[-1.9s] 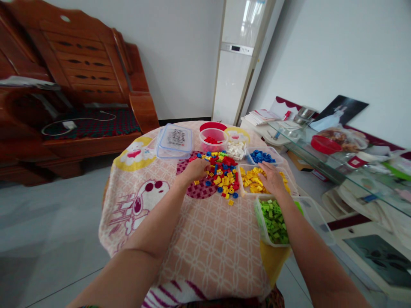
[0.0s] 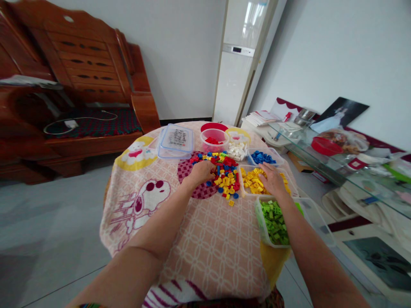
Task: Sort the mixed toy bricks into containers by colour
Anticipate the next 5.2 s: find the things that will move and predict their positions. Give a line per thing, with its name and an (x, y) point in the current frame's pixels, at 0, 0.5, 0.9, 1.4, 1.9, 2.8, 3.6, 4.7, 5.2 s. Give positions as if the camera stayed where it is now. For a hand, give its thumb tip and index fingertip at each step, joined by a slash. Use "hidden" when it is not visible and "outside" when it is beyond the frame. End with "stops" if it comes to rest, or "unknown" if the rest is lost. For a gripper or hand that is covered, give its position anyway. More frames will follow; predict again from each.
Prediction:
small yellow toy brick: (198, 182) (198, 182) (198, 182) (198, 182) (199, 180) (249, 179) hidden hidden hidden
left hand: (211, 176)/(213, 175) (212, 173)/(215, 171) (235, 177)/(241, 173) (214, 173)/(215, 173) (198, 183)/(199, 185) (246, 185)/(254, 180) (216, 181)/(217, 181) (231, 180)/(236, 178) (207, 169)/(214, 169)

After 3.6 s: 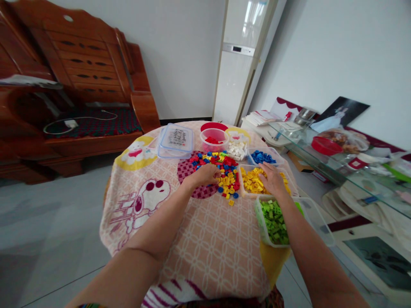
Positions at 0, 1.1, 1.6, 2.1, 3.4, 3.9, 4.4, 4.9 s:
left hand: (216, 181)/(217, 181) (231, 180)/(236, 178) (207, 169)/(214, 169) (213, 169)/(215, 169) (220, 171)/(222, 172) (218, 179)/(219, 180) (238, 178)/(242, 175) (229, 175)/(234, 172)

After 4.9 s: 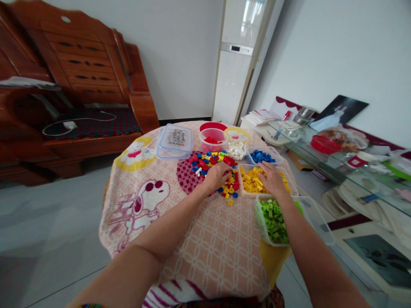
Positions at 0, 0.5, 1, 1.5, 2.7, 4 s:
left hand: (229, 174)/(233, 171) (227, 177)/(231, 176) (238, 180)/(246, 177) (231, 173)/(236, 170) (235, 173)/(242, 168) (228, 173)/(233, 169)

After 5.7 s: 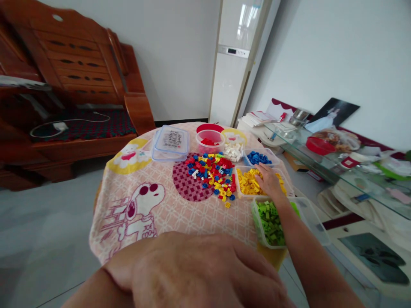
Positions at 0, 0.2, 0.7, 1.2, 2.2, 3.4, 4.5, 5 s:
left hand: outside (249, 199)/(249, 205) (228, 198)/(230, 199) (208, 172)/(217, 170) (214, 170)/(217, 169) (208, 169)/(209, 170) (226, 175)/(230, 175) (207, 174)/(209, 174)

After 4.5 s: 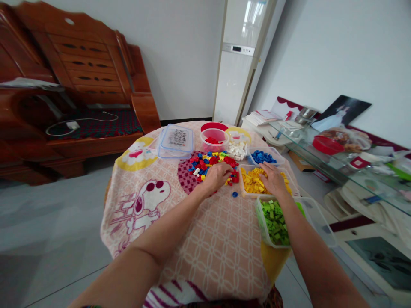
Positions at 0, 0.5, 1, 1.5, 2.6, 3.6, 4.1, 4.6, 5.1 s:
left hand: (229, 173)/(233, 174) (211, 173)/(212, 173) (230, 176)/(232, 175) (241, 183)/(248, 180) (215, 173)/(216, 173) (205, 171)/(204, 172) (203, 177)/(203, 177) (227, 175)/(230, 173) (240, 181)/(249, 177)

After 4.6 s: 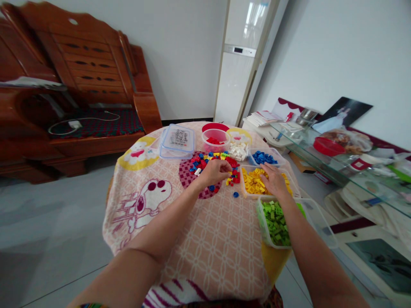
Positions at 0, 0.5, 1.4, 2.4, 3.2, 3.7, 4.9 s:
left hand: (229, 175)/(231, 174) (241, 181)/(250, 177) (216, 171)/(216, 172) (233, 178)/(238, 177) (206, 176)/(209, 177) (238, 181)/(243, 180) (212, 177)/(212, 177)

